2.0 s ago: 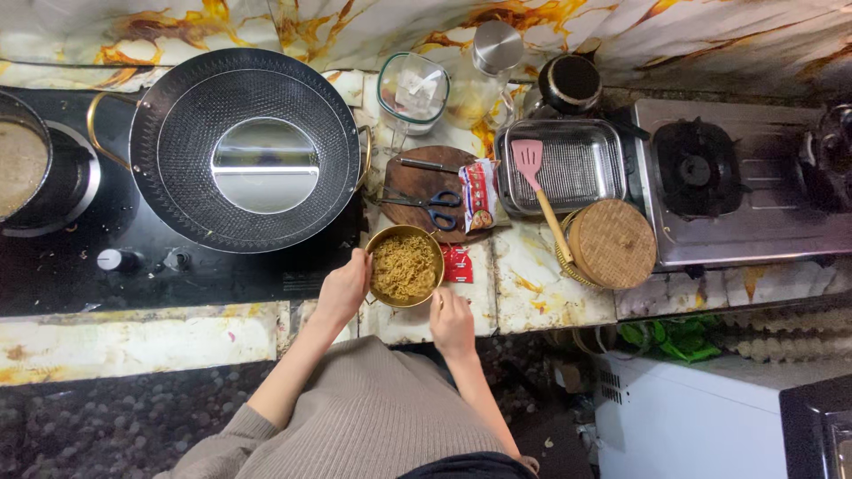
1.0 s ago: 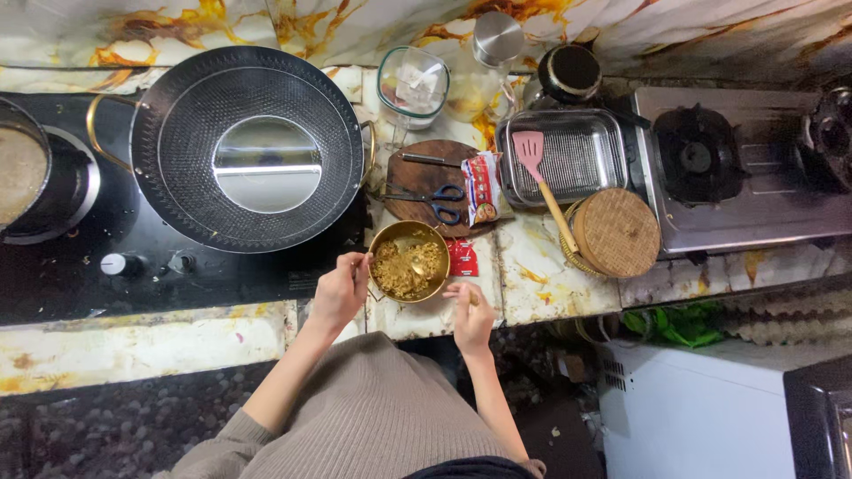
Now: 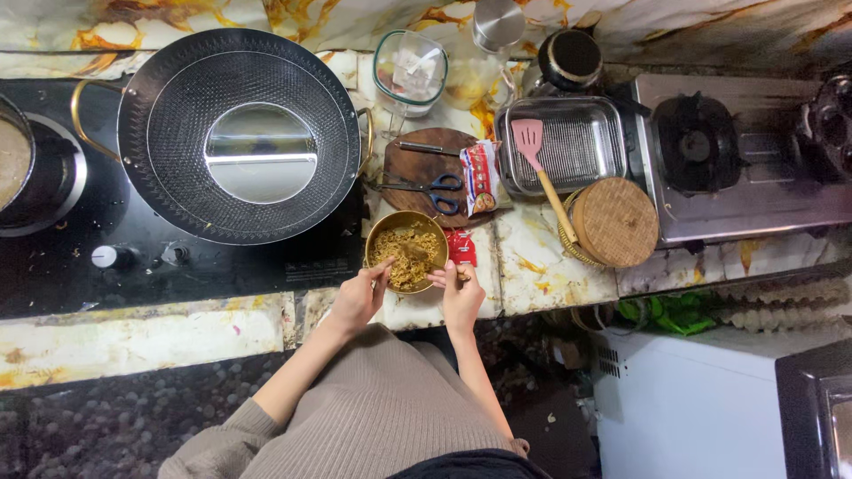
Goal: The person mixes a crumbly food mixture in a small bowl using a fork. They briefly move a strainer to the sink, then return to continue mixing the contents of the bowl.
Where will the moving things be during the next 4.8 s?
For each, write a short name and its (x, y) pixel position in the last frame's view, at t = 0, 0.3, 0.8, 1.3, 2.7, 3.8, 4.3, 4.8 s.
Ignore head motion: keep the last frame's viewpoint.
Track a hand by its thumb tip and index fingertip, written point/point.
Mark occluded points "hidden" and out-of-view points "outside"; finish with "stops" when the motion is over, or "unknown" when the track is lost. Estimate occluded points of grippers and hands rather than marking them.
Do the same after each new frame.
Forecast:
gold fork: (387, 265) (384, 260) (381, 265) (386, 270) (366, 245) (361, 253) (369, 250) (373, 249)
gold spoon: (430, 262) (428, 266) (425, 264) (427, 262) (432, 268) (443, 272) (421, 284) (432, 269)
left hand: (392, 271)/(385, 263) (383, 272)/(382, 262) (382, 271)/(376, 264) (389, 274)/(381, 266) (357, 251)/(345, 250) (357, 259)/(345, 257) (367, 255)/(355, 254) (374, 255)/(363, 253)
right hand: (450, 261)/(443, 270) (449, 265)/(443, 274) (440, 263)/(437, 275) (442, 265)/(440, 277) (450, 275)/(448, 281) (448, 277)/(446, 269) (428, 299)/(428, 292) (434, 266)/(434, 264)

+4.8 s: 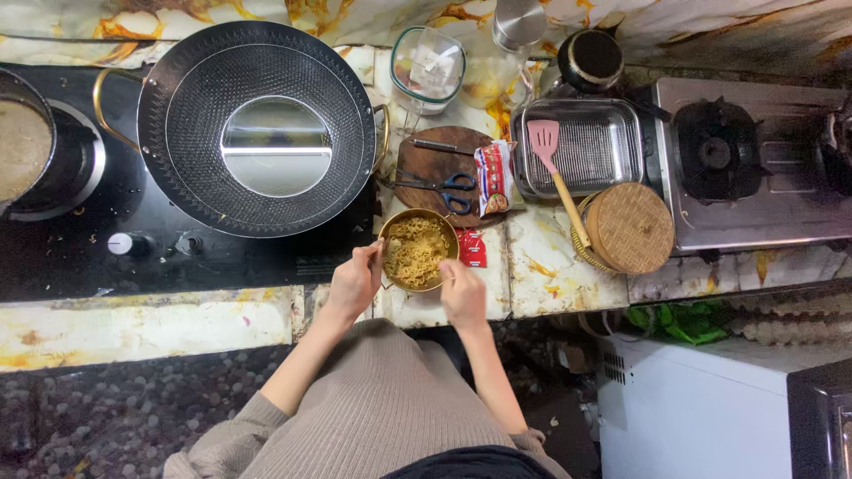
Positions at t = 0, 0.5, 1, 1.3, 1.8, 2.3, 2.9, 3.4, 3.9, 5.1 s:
gold spoon: (441, 267) (445, 264) (435, 273) (421, 282) (413, 273) (410, 280) (420, 273) (426, 285) (442, 263) (421, 274)
left hand: (383, 251)/(372, 248) (381, 252)/(372, 249) (379, 247)/(368, 244) (379, 247)/(368, 244) (379, 247)/(369, 243) (377, 247)/(368, 244) (375, 245)/(367, 241) (381, 249)/(379, 238) (387, 259)/(378, 255) (372, 236)/(361, 225)
right hand: (442, 265)/(442, 262) (451, 253)/(442, 270) (436, 278)/(442, 284) (417, 295)/(416, 297) (413, 279)/(410, 281) (401, 293)/(417, 298) (410, 312)/(434, 304) (419, 315)/(435, 313) (442, 233)/(447, 267) (425, 278)/(417, 276)

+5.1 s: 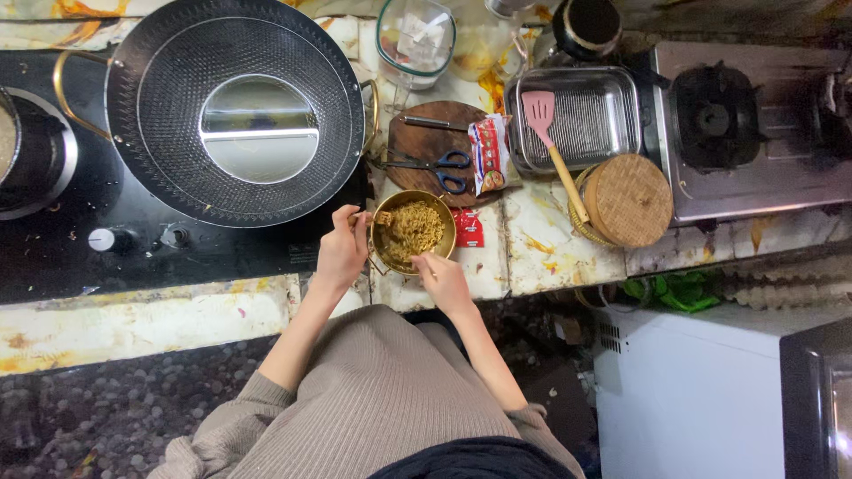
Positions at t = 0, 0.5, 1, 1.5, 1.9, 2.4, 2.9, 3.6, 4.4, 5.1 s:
gold fork: (371, 220) (377, 226) (374, 233) (371, 227) (378, 225) (381, 232) (376, 239) (385, 230) (394, 246) (385, 237)
gold spoon: (417, 255) (447, 247) (442, 249) (427, 260) (443, 251) (456, 261) (441, 259) (451, 254) (442, 266) (436, 262)
left hand: (365, 219)/(354, 208) (377, 225)/(365, 216) (371, 234)/(359, 226) (366, 228)/(353, 223) (380, 225)/(370, 221) (377, 239)/(362, 237) (375, 234)/(367, 232) (383, 228)/(373, 223) (389, 248)/(385, 240) (384, 241)/(379, 236)
right hand: (421, 259)/(413, 257) (453, 244)/(452, 246) (444, 251)/(441, 261) (430, 266)/(429, 272) (451, 241)/(432, 263) (468, 260)/(452, 274) (443, 259)/(446, 275) (475, 234)/(473, 256) (458, 256)/(440, 273) (432, 269)/(433, 279)

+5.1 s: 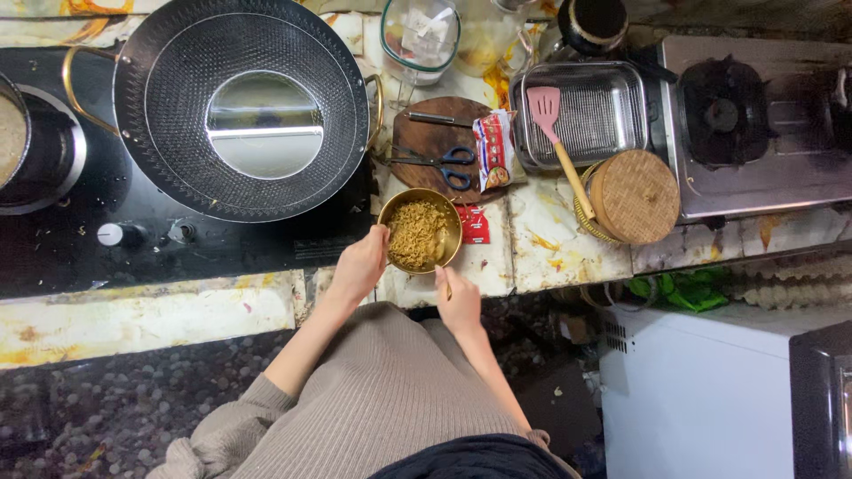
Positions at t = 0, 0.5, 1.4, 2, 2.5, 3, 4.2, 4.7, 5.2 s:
gold spoon: (441, 259) (445, 258) (445, 257) (443, 246) (448, 264) (455, 244) (456, 264) (449, 246) (425, 276)
left hand: (388, 239)/(384, 233) (391, 244)/(385, 237) (397, 246)/(392, 235) (395, 222)/(388, 216) (396, 247)/(390, 235) (397, 231)/(392, 226) (395, 245)/(392, 233) (397, 225)/(394, 217) (384, 243)/(383, 232)
right hand: (437, 267)/(437, 277) (457, 265)/(445, 281) (455, 263)/(445, 281) (438, 238)/(429, 252) (447, 265)/(454, 273) (454, 234)/(441, 258) (459, 267)/(456, 268) (449, 237)/(429, 241) (427, 285)/(422, 288)

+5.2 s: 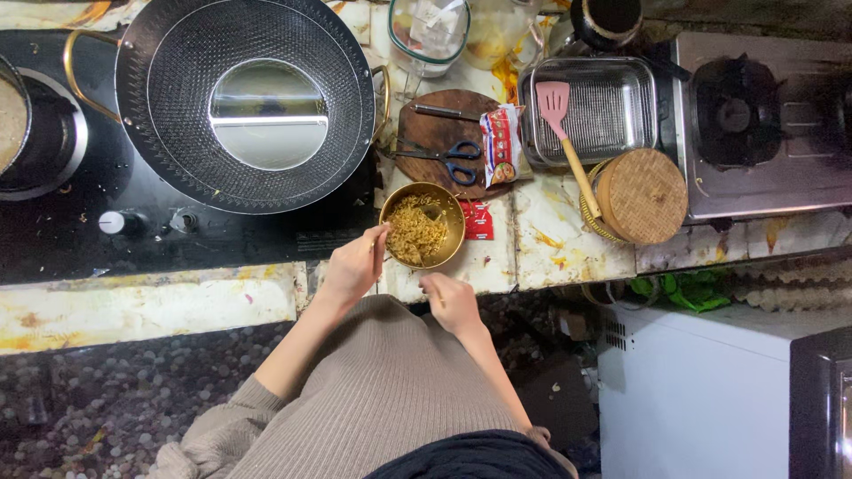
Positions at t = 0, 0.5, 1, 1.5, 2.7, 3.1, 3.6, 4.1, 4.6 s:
gold fork: (386, 233) (389, 231) (397, 224) (399, 234) (401, 240) (403, 245) (402, 236) (404, 239) (403, 245)
gold spoon: (426, 270) (428, 245) (434, 240) (431, 249) (450, 251) stops
left hand: (386, 236)/(386, 225) (390, 234)/(388, 223) (384, 224)/(387, 218) (387, 228)/(395, 225) (394, 249)/(394, 238) (397, 250)/(406, 239) (393, 244)/(395, 232) (399, 245)/(403, 235) (397, 250)/(401, 241)
right hand: (428, 279)/(423, 282) (433, 247)/(428, 239) (442, 255)/(431, 271) (436, 253)/(426, 267) (468, 251)/(463, 268) (464, 251)/(458, 266) (469, 254)/(464, 270) (467, 253)/(462, 269) (462, 253)/(452, 266)

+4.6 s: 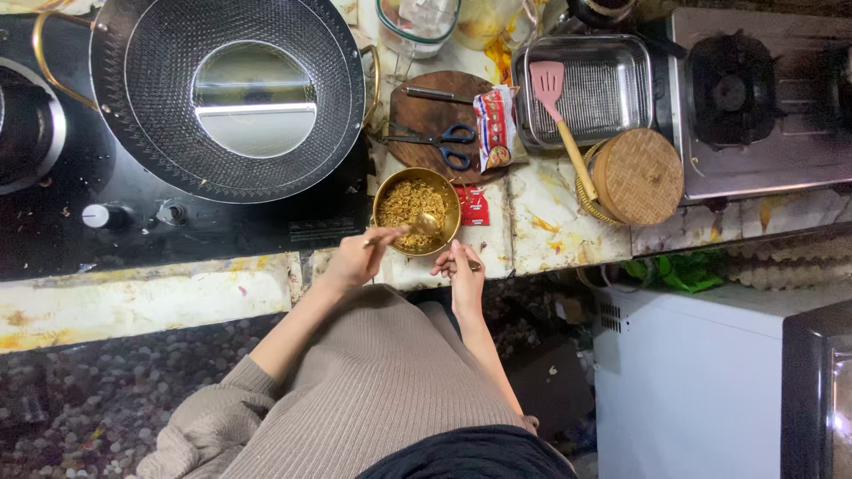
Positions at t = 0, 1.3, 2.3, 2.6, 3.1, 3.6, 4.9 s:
gold fork: (398, 233) (382, 216) (390, 225) (399, 224) (390, 213) (381, 217) (388, 206)
gold spoon: (443, 236) (430, 250) (434, 247) (446, 242) (446, 224) (435, 249) (445, 246)
left hand: (391, 238)/(395, 229) (386, 214)/(382, 206) (389, 231)/(391, 216) (398, 233)/(400, 214) (387, 217)/(389, 202) (382, 221)/(377, 215) (381, 196)/(380, 193)
right hand: (457, 240)/(447, 253) (422, 244)/(418, 254) (428, 249)/(427, 264) (455, 234)/(444, 253) (445, 236)/(438, 240) (430, 246)/(438, 262) (476, 224)/(459, 259)

